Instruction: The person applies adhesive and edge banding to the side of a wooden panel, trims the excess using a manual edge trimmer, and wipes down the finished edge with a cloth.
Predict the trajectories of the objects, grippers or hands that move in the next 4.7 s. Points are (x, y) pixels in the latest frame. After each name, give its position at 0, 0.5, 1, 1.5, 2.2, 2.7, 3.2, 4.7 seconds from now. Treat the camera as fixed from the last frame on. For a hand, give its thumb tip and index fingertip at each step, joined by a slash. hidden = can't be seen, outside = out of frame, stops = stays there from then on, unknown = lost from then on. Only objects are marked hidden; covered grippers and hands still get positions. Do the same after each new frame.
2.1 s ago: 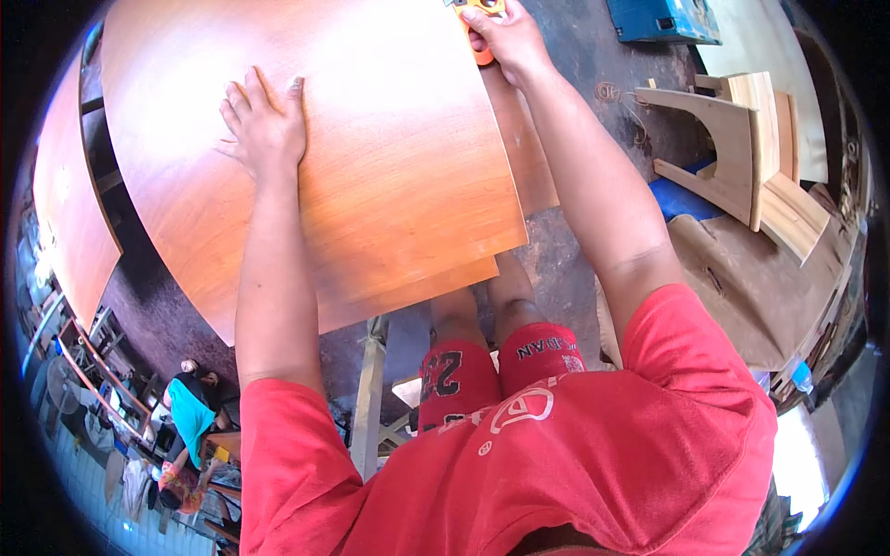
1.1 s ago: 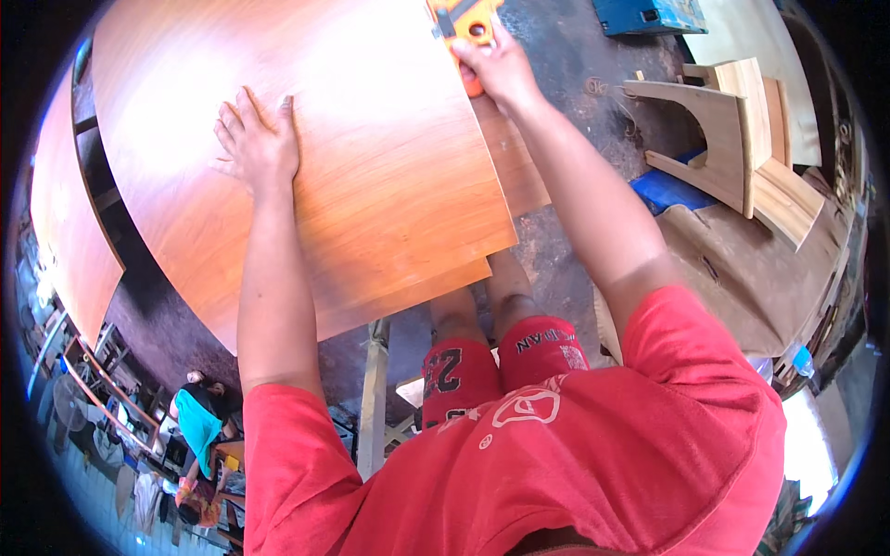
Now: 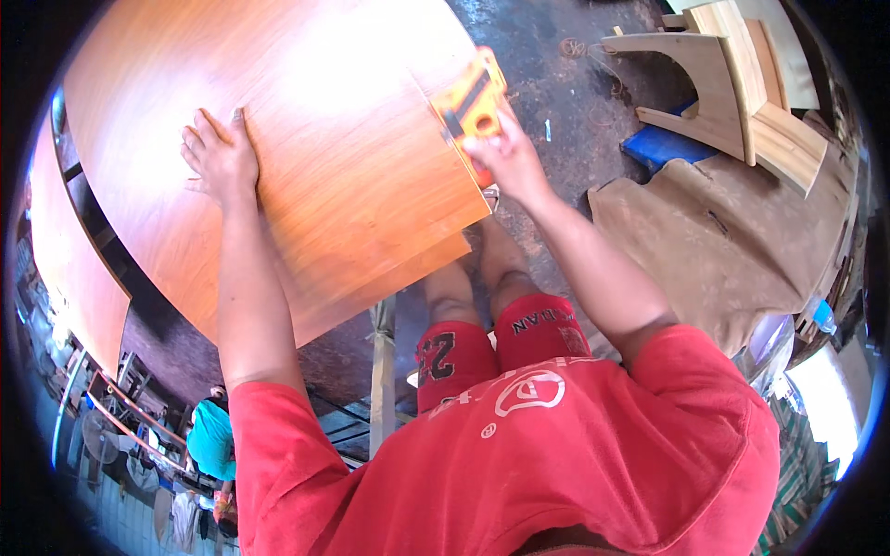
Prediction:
orange edge trimmer: (473, 107) (459, 80) (469, 94) (484, 117) (453, 72) (506, 161) (504, 164) (600, 230)
right hand: (462, 136)/(471, 104) (450, 115)/(458, 83) (459, 127)/(467, 96) (477, 150)/(482, 123) (446, 101)/(449, 76) (498, 194)/(503, 167) (499, 197)/(503, 169) (593, 242)/(595, 234)

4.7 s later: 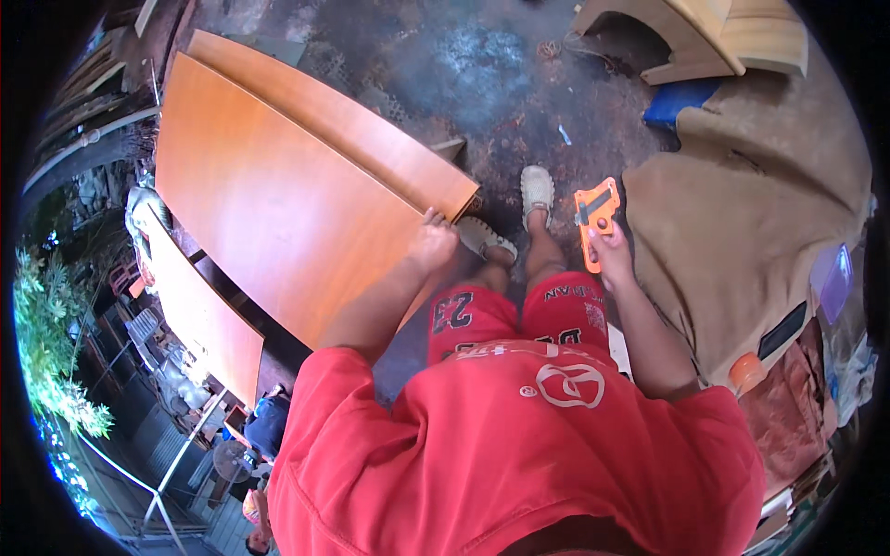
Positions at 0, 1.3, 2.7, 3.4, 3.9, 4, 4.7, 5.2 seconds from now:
orange edge trimmer: (597, 214) (390, 273) (325, 83) (261, 66) (226, 38) (222, 45) (202, 82) (198, 71)
left hand: (450, 232)/(448, 229) (397, 292)/(406, 300) (481, 290)/(496, 295) (432, 182)/(464, 175) (432, 182)/(450, 184) (416, 182)/(433, 180) (320, 82)/(347, 67) (342, 110)/(364, 97)
right hand: (590, 227)/(596, 219) (410, 304)/(405, 268) (335, 87)/(333, 80) (267, 63)/(267, 60) (236, 34)/(232, 34) (230, 39)/(225, 40) (204, 79)/(206, 78) (202, 67)/(203, 67)

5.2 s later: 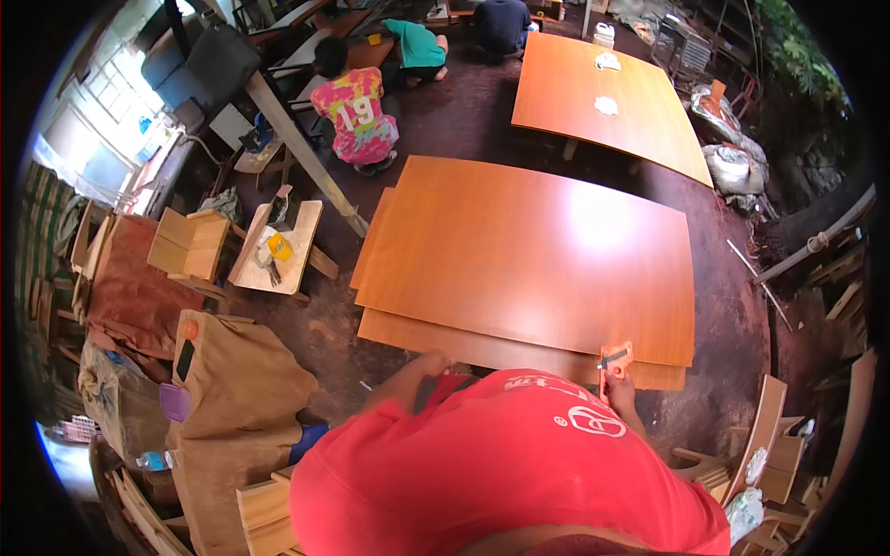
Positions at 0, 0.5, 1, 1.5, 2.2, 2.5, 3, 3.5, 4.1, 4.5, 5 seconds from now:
orange edge trimmer: (613, 363) (612, 387) (630, 378) (644, 361) (639, 387) (639, 388) (653, 384) (643, 382) (648, 386) (646, 387) (642, 393)
left hand: (455, 356)/(445, 368) (471, 349)/(456, 357) (483, 362)/(480, 362) (550, 391)/(532, 398) (517, 354)/(498, 363) (516, 359)/(500, 368) (524, 370)/(509, 382) (517, 365)/(503, 377) (523, 364)/(506, 374) (523, 370)/(507, 381) (520, 375)/(505, 386)
right hand: (607, 367)/(611, 367) (604, 395)/(611, 395) (623, 386)/(628, 382) (642, 370)/(645, 366) (631, 400)/(636, 394) (631, 405)/(636, 400) (645, 400)/(649, 391) (635, 398)/(640, 390) (638, 406)/(644, 399) stops

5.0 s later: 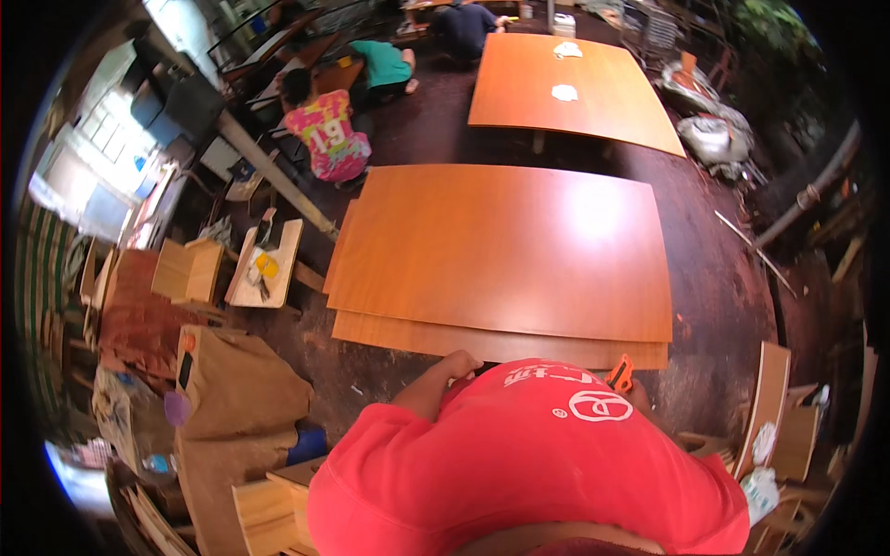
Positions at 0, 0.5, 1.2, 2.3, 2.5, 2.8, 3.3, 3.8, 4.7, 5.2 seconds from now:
orange edge trimmer: (620, 373) (612, 383) (622, 394) (624, 374) (613, 384) (611, 404) (627, 391) (665, 397) (670, 430) (658, 365)
left hand: (484, 360)/(470, 372) (471, 357)/(471, 360) (498, 359)/(483, 371) (470, 348)/(457, 363) (456, 341)/(442, 355) (454, 346)/(451, 349) (522, 372)/(518, 382) (569, 387)/(563, 393) (506, 332)/(505, 341) (474, 327)/(479, 333)
right hand: (615, 390)/(622, 382) (608, 395)/(620, 386) (614, 406)/(618, 401) (617, 389)/(623, 383) (606, 400)/(617, 394) (602, 420)/(613, 412) (622, 407)/(631, 400) (658, 407)/(665, 393) (663, 442)/(669, 435) (661, 380)/(665, 370)

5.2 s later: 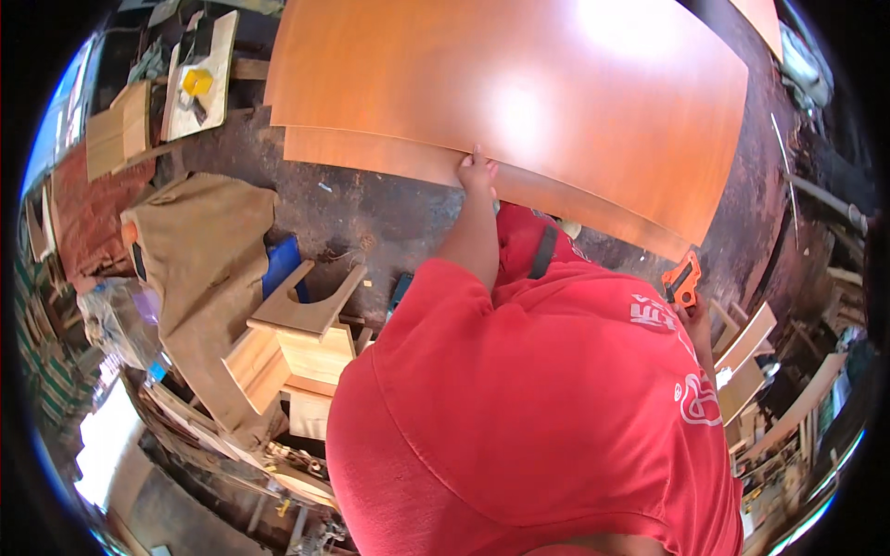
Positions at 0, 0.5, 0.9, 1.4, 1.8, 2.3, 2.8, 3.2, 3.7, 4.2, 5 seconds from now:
orange edge trimmer: (681, 281) (686, 267) (657, 255) (640, 250) (580, 203) (569, 201) (553, 205) (552, 203) (551, 211) (539, 225) (522, 242)
left hand: (477, 142)/(482, 148) (394, 135)/(403, 132) (449, 134)/(450, 137) (390, 124)/(394, 124) (312, 111)/(307, 112) (296, 117)/(303, 116) (302, 117)/(313, 114) (298, 120)/(309, 115) (299, 119)/(310, 114) (297, 116)/(301, 118) (323, 158)/(315, 164)
right hand: (678, 301)/(685, 290) (684, 291)/(692, 274) (659, 279)/(664, 268) (641, 272)/(647, 259) (586, 233)/(596, 217) (573, 230)/(589, 217) (558, 235)/(572, 220) (558, 235)/(571, 221) (553, 238)/(567, 224) (537, 253)/(553, 238) (519, 258)/(523, 251)

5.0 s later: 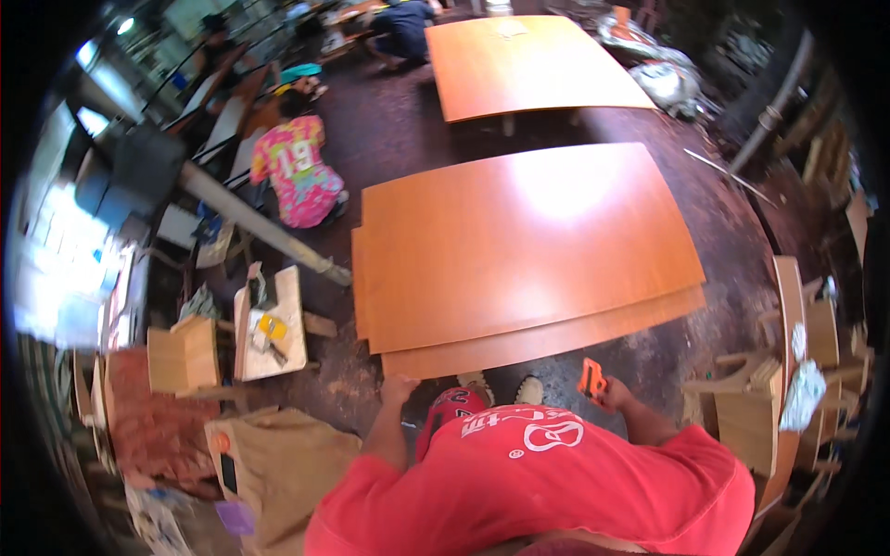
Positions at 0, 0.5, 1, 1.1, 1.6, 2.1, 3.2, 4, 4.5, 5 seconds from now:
orange edge trimmer: (592, 381) (551, 374) (346, 384) (342, 384) (385, 368) stops
left hand: (418, 377)/(411, 385) (418, 380)/(421, 385) (352, 382)/(364, 381) (353, 383)/(360, 381) (384, 361)/(393, 360) (386, 369)/(398, 365) (387, 371)/(391, 363) (384, 369)/(389, 361) stops
right hand: (597, 393)/(596, 386) (548, 387)/(553, 378) (359, 401)/(353, 392) (354, 408)/(346, 400) (390, 290)/(394, 275) (387, 292)/(390, 277) (381, 256)/(384, 241) unknown

